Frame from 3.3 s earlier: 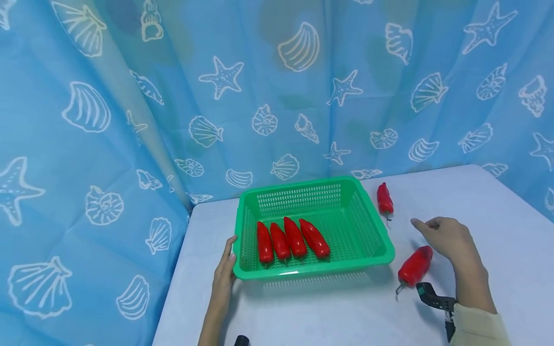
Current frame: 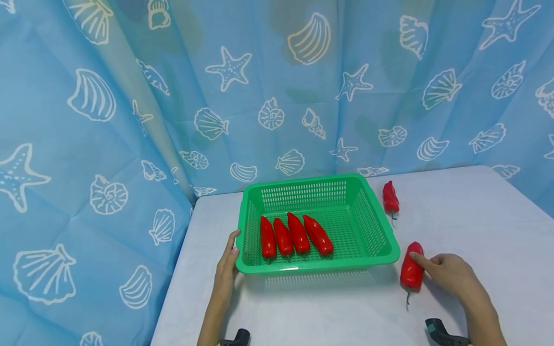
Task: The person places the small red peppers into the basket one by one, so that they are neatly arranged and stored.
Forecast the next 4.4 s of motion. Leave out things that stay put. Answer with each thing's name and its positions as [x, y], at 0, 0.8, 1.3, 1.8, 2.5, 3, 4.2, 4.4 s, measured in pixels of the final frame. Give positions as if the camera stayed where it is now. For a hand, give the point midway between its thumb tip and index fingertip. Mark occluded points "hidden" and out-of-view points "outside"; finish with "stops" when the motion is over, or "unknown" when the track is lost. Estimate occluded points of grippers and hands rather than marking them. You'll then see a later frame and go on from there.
red chili pepper: [414, 268] [414, 267] [410, 255] [415, 248] [399, 233] [383, 227] [356, 218] [352, 216]

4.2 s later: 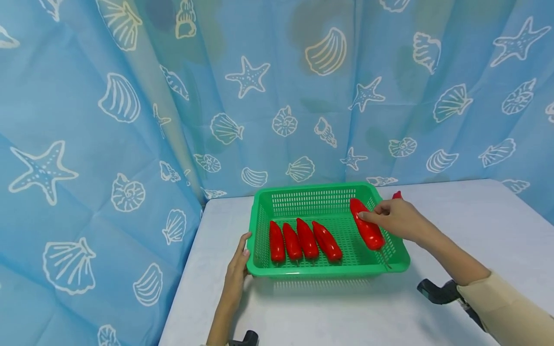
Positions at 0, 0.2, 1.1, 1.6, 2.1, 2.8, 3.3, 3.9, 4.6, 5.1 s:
red chili pepper: [366, 226] [362, 223] [347, 225] [344, 232] [342, 238] [342, 242] [347, 240] stops
right hand: [367, 219] [363, 217] [351, 220] [348, 226] [345, 231] [345, 236] [344, 222] [355, 209] [379, 199] [393, 193]

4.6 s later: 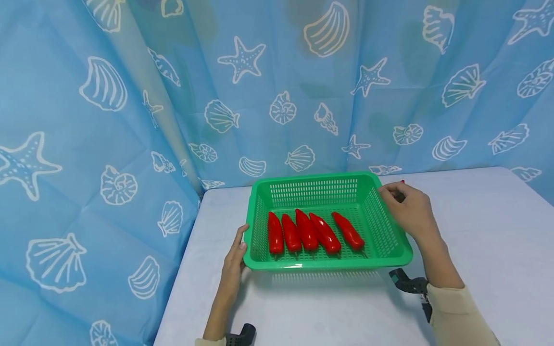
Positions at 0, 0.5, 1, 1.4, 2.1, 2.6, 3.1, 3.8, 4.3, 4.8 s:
right hand: [382, 189] [396, 184] [415, 185] [413, 188] [406, 202] [404, 210] [408, 209] [413, 204] [415, 198] [410, 197]

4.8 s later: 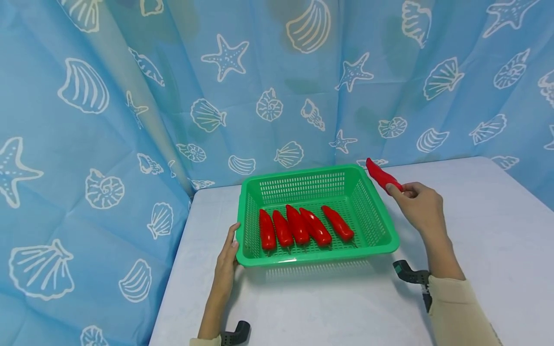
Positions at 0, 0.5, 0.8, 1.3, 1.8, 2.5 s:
red chili pepper: [383, 177] [373, 180] [368, 182] [359, 188] [352, 195] [353, 211]
right hand: [395, 188] [386, 191] [380, 193] [372, 198] [364, 206] [362, 210]

